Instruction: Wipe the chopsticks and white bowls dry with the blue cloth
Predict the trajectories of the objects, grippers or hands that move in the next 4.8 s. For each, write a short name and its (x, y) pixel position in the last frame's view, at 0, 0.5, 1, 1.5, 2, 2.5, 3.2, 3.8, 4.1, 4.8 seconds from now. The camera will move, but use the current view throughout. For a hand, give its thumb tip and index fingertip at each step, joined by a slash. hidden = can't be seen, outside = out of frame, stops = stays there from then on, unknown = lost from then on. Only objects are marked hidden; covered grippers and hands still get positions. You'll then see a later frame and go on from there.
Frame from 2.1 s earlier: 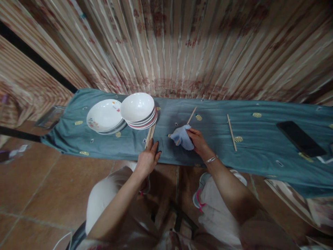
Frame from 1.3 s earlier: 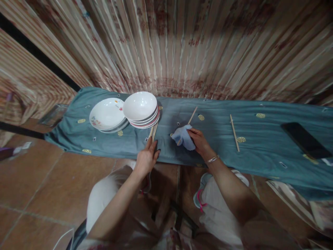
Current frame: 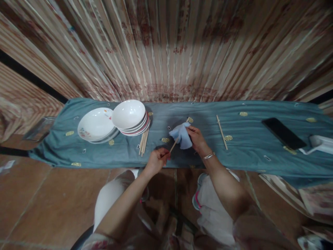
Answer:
light blue cloth: (182, 135) (183, 134) (181, 135) (188, 130) (184, 132) (185, 132) (181, 136) (186, 131) (180, 135) (188, 130)
left hand: (172, 154)/(170, 158) (172, 152)/(171, 157) (174, 152)/(173, 157) (174, 152)/(172, 154) (172, 150)/(171, 154) (173, 150)/(172, 155) (174, 147)/(173, 153) (175, 150)/(170, 151) (173, 148)/(171, 151) (172, 149)/(173, 156)
right hand: (183, 128)/(182, 129) (184, 127)/(184, 129) (183, 129)/(182, 130) (191, 123)/(191, 126) (186, 126)/(187, 128) (187, 126)/(187, 128) (182, 129)/(182, 130) (188, 125)/(189, 127) (182, 129)/(182, 130) (191, 123)/(191, 127)

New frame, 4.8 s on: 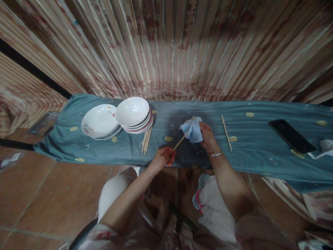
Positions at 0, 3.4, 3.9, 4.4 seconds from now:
light blue cloth: (192, 129) hidden (188, 155) (189, 147)
wooden chopstick: (182, 140) hidden (175, 144) (171, 130)
left hand: (175, 148)/(175, 155) (167, 139)/(168, 140) (169, 140)/(171, 138) (165, 140)/(167, 141)

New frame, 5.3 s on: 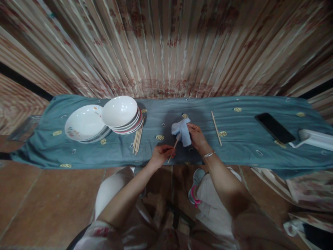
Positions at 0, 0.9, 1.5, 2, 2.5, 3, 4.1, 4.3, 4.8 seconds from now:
light blue cloth: (182, 131) (183, 131) (173, 138) (186, 130) (194, 128) (179, 134) (179, 141) stops
wooden chopstick: (176, 143) (176, 142) (173, 137) (175, 143) (178, 147) (174, 143) (224, 123) (224, 124) (219, 126)
left hand: (177, 150)/(175, 150) (177, 150)/(172, 151) (174, 144)/(171, 150) (176, 148)/(175, 152) (165, 148)/(167, 148) (164, 142)/(167, 143) (178, 138)/(178, 134) (176, 139)/(176, 135) (174, 137)/(175, 137)
right hand: (183, 126)/(183, 130) (183, 126)/(185, 130) (173, 134)/(173, 137) (189, 122)/(190, 127) (195, 126)/(196, 129) (178, 146)/(182, 146) (226, 127)/(222, 129) (227, 129)/(224, 128) (206, 131)/(204, 129)

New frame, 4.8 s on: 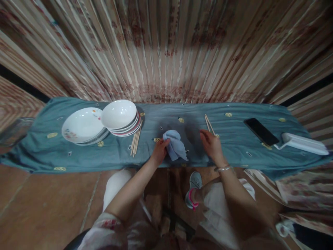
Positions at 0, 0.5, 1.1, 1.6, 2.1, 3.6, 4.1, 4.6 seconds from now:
light blue cloth: (175, 145) (170, 145) (173, 147) (173, 145) (172, 142) (180, 132) (171, 136) (179, 132)
left hand: (171, 139)/(172, 139) (166, 139)/(166, 137) (165, 140)/(165, 137) (150, 141)/(152, 138) (138, 147)/(138, 144) (172, 151)/(168, 154) (168, 147)/(166, 151) (171, 152)/(169, 156)

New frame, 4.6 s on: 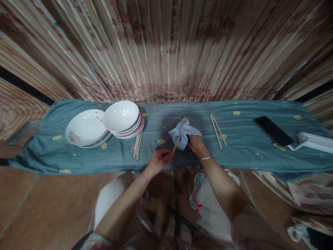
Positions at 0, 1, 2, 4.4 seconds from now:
light blue cloth: (184, 133) (176, 137) (186, 130) (186, 133)
right hand: (181, 128)/(177, 130) (175, 135)/(174, 136) (186, 129)/(185, 129) (185, 130)/(189, 130)

